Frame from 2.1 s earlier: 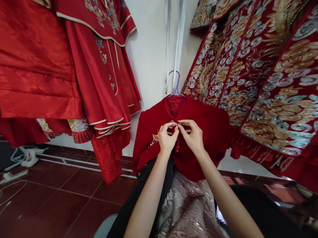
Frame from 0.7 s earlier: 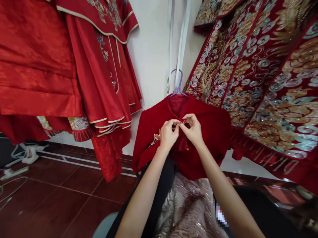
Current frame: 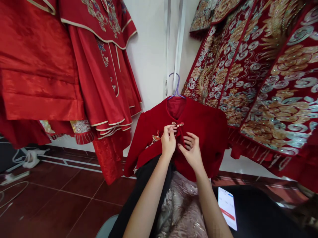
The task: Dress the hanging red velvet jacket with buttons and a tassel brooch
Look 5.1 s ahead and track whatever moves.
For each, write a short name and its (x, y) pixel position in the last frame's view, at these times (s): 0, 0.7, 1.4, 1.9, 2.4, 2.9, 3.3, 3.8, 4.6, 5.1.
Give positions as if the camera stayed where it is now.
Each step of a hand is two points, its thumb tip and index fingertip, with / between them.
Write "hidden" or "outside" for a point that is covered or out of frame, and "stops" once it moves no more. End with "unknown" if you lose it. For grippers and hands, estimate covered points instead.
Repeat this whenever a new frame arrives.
left hand: (172, 128)/(174, 127) (177, 138)/(176, 134) (164, 134)/(156, 134) (158, 136)/(155, 135) (157, 136)/(155, 135) (154, 137)/(156, 135) (158, 136)/(157, 133) (159, 136)/(159, 134) (148, 145)/(150, 144) (158, 155)/(155, 149)
right hand: (179, 144)/(187, 134) (184, 146)/(187, 141) (175, 148)/(178, 144) (171, 146)/(171, 144) (171, 146)/(171, 145) (163, 136)/(162, 135) (161, 136)/(161, 134) (162, 134)/(162, 133) (177, 155)/(175, 154) (172, 155)/(172, 152)

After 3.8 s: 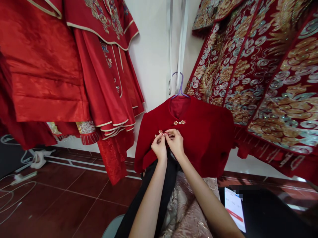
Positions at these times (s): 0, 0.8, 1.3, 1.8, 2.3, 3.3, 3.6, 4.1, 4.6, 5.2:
left hand: (163, 135)/(163, 134) (152, 145)/(154, 144) (163, 155)/(159, 149) (161, 154)/(158, 148) (163, 155)/(162, 150) (167, 155)/(167, 153) (167, 156)/(166, 154) (166, 155)/(166, 153) (166, 156)/(165, 153) (165, 153)/(163, 151)
right hand: (166, 134)/(166, 133) (182, 155)/(180, 154) (177, 154)/(177, 152) (174, 153)/(177, 153) (175, 154)/(176, 152) (170, 152)/(169, 150) (170, 152)/(170, 152) (172, 151)/(170, 150) (176, 148)/(174, 146) (172, 158)/(168, 155)

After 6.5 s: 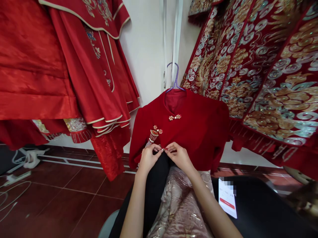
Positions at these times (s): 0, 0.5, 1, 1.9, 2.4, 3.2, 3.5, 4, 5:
red velvet jacket: (179, 129) (179, 129) (179, 129) (181, 132) (181, 130) (186, 131) (186, 131) (186, 130) (188, 111)
left hand: (162, 150)/(162, 150) (163, 150)/(163, 150) (157, 130)/(161, 128) (160, 131)/(160, 130) (160, 128)/(161, 127) (178, 119)/(178, 118) (178, 119)/(176, 118) (178, 117)/(178, 118) (156, 127)/(150, 116)
right hand: (167, 151)/(167, 149) (166, 151)/(167, 149) (176, 151)/(177, 149) (171, 155)/(173, 153) (174, 152)/(176, 151) (198, 160)/(198, 157) (198, 157)/(196, 154) (195, 144)/(194, 140) (192, 121)/(199, 106)

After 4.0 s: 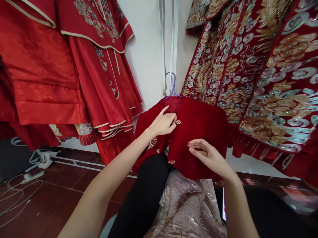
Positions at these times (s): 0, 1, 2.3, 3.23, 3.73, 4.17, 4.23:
red velvet jacket: (181, 135) (184, 117) (142, 149) stops
pink brocade sleeveless dress: (186, 205) (186, 205) (189, 181) (182, 179) (183, 187) (184, 185) (183, 184)
left hand: (175, 122)/(176, 123) (157, 132)/(151, 121) (154, 111)/(149, 111) (140, 126)/(141, 130) (154, 114)/(159, 122) (154, 119)/(155, 124) (153, 119)/(155, 124)
right hand: (191, 149)/(191, 145) (189, 126)/(197, 112) (203, 102)/(208, 109) (204, 113)/(200, 114) (210, 149)/(214, 149) (222, 135)/(213, 123) (224, 134)/(215, 121)

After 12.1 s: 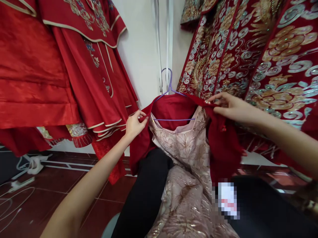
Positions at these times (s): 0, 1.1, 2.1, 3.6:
red velvet jacket: (179, 115) (179, 134) (176, 134) (173, 134)
left hand: (147, 117)/(145, 116) (154, 106)/(154, 106) (139, 112)/(140, 118) (168, 122)/(170, 114)
right hand: (210, 108)/(207, 102) (190, 118)/(187, 109) (205, 99)/(205, 109) (176, 120)/(173, 118)

